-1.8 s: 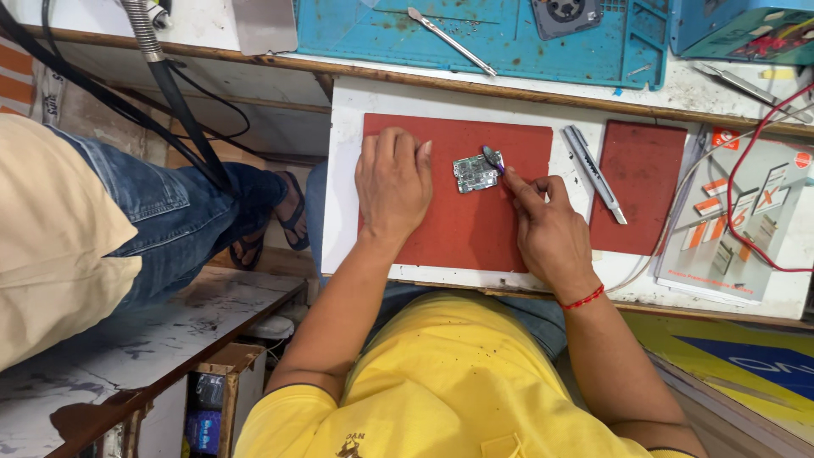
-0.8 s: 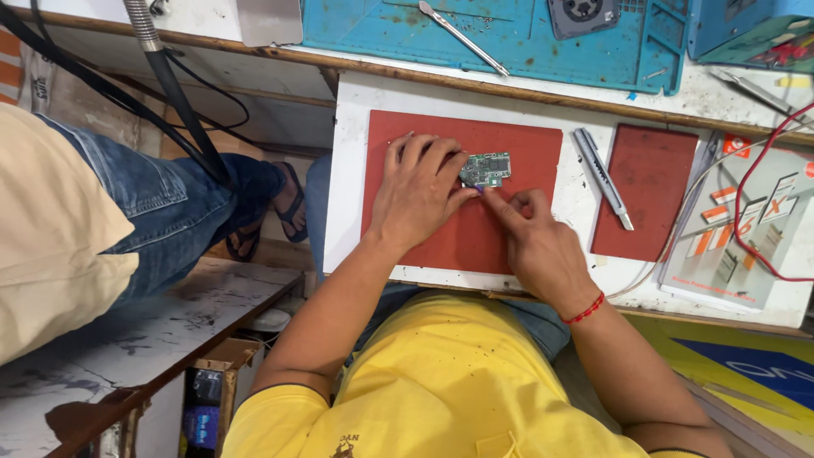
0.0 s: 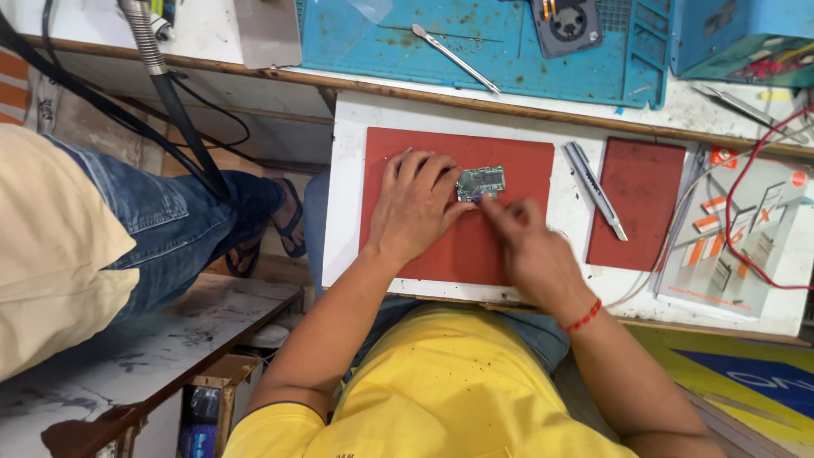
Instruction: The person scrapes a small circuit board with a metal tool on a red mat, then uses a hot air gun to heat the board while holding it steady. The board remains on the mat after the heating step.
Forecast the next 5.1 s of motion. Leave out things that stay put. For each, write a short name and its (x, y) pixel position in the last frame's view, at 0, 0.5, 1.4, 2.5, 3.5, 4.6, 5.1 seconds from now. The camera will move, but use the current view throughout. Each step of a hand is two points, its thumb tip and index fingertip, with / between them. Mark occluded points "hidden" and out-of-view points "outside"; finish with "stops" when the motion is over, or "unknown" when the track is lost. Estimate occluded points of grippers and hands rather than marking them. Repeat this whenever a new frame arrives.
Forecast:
small purple-handled brush: (480, 195) (508, 183) (502, 186) (498, 177) (494, 187) (484, 181) (478, 203)
right hand: (515, 237)/(486, 197) (532, 233)/(515, 191) (526, 236)/(505, 191) (528, 224)/(507, 186) (524, 228)/(500, 189) (515, 225)/(493, 188) (509, 243)/(490, 207)

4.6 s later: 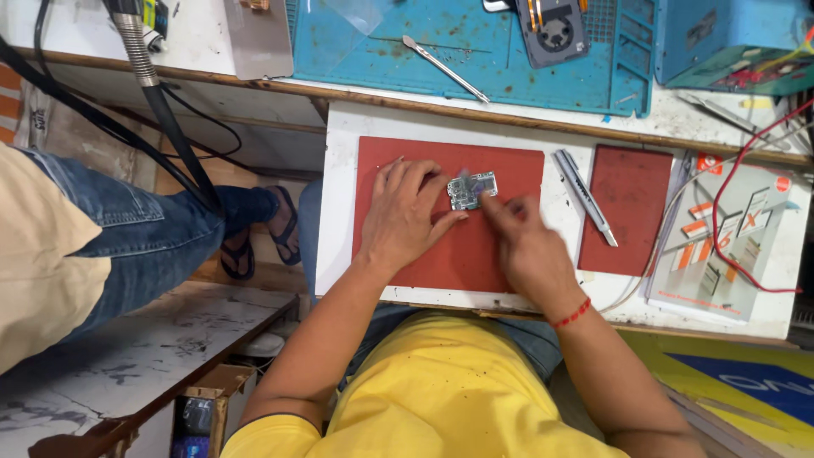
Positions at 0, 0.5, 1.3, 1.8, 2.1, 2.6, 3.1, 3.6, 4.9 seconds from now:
small purple-handled brush: (476, 190) (470, 211) (488, 205) (471, 203) (480, 196) (496, 186) (496, 182) (490, 186) (460, 200)
right hand: (506, 233)/(485, 196) (500, 251)/(481, 215) (494, 240)/(494, 200) (513, 243)/(482, 204) (514, 238)/(487, 199) (521, 229)/(500, 193) (518, 229)/(501, 193) (513, 232)/(494, 196) (491, 237)/(465, 202)

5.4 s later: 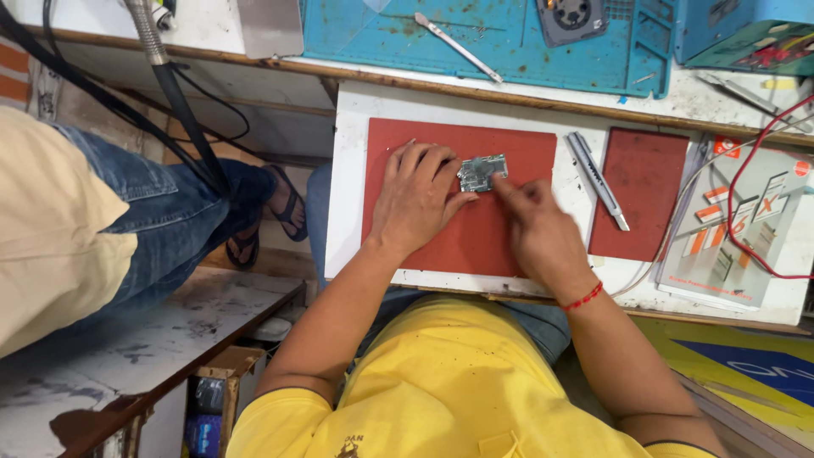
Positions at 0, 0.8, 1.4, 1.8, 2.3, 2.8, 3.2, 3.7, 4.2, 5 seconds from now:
small purple-handled brush: (490, 176) (486, 189) (501, 186) (498, 187) (501, 164) (499, 160) (498, 167) (508, 163) (505, 164) (479, 190)
right hand: (519, 218)/(495, 179) (517, 225)/(492, 190) (522, 231)/(509, 189) (509, 219)/(503, 185) (523, 212)/(504, 169) (523, 207)/(505, 168) (522, 210)/(502, 175) (525, 203)/(511, 170) (523, 209)/(509, 174) (510, 224)/(486, 187)

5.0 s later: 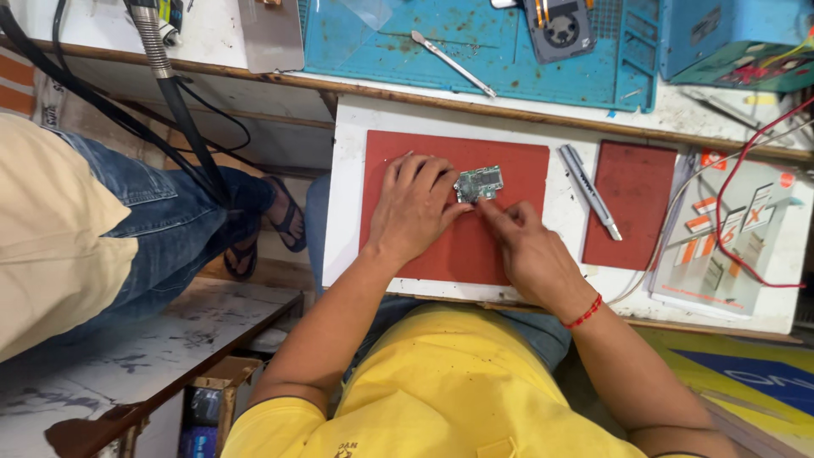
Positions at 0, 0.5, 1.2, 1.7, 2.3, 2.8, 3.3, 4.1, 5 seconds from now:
small purple-handled brush: (476, 198) (477, 195) (474, 197) (470, 191) (479, 190) (489, 200) (497, 186) (476, 199) (495, 178)
right hand: (507, 231)/(482, 195) (507, 232)/(484, 194) (506, 232)/(482, 195) (497, 230)/(476, 193) (503, 226)/(483, 193) (511, 240)/(492, 199) (510, 226)/(502, 190) (505, 235)/(483, 199) (518, 220)/(500, 183)

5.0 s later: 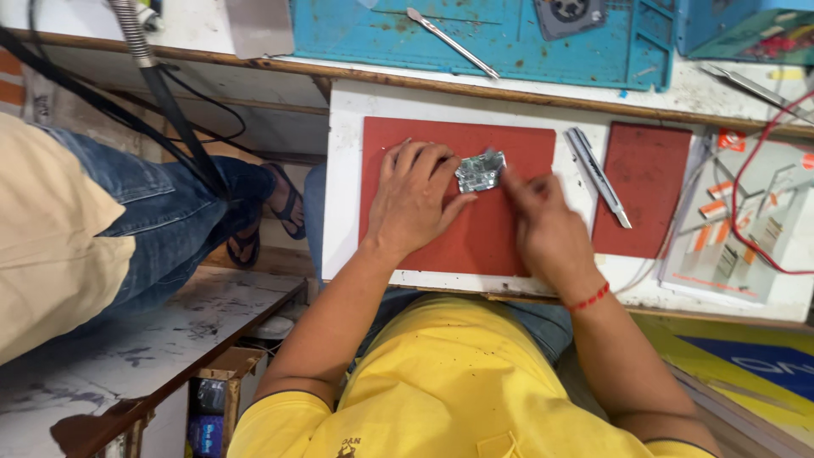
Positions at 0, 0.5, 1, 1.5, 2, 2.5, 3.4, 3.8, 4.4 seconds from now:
small purple-handled brush: (499, 167) (491, 170) (480, 181) (484, 183) (499, 176) (510, 165) (480, 181) (504, 158) (478, 184)
right hand: (522, 210)/(504, 172) (520, 214)/(495, 176) (511, 219)/(488, 184) (512, 219)/(490, 184) (525, 219)/(504, 181) (524, 206)/(516, 174) (502, 217)/(487, 187) (527, 201)/(510, 165) (507, 216)/(484, 183)

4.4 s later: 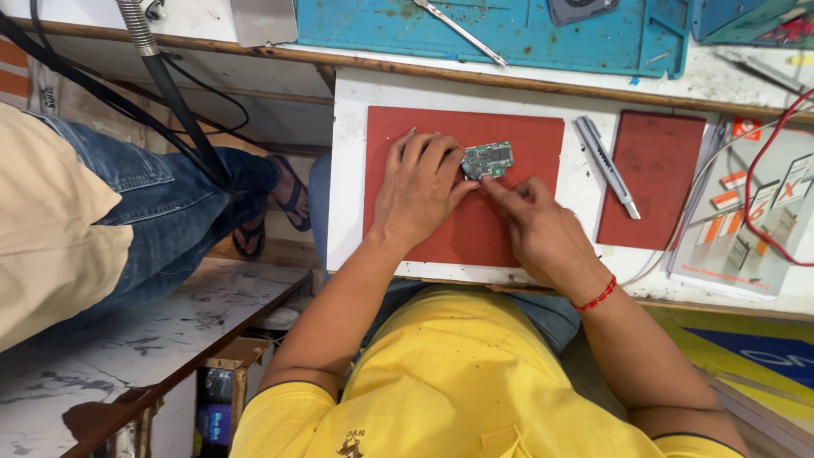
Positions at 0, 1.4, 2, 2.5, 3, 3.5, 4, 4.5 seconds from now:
small purple-handled brush: (480, 177) (485, 178) (502, 156) (501, 163) (503, 162) (507, 159) (491, 164) (475, 181)
right hand: (508, 209)/(485, 176) (521, 219)/(494, 179) (527, 203)/(507, 165) (527, 208)/(506, 169) (523, 213)/(508, 174) (534, 213)/(513, 172) (525, 211)/(498, 171) (509, 219)/(481, 185)

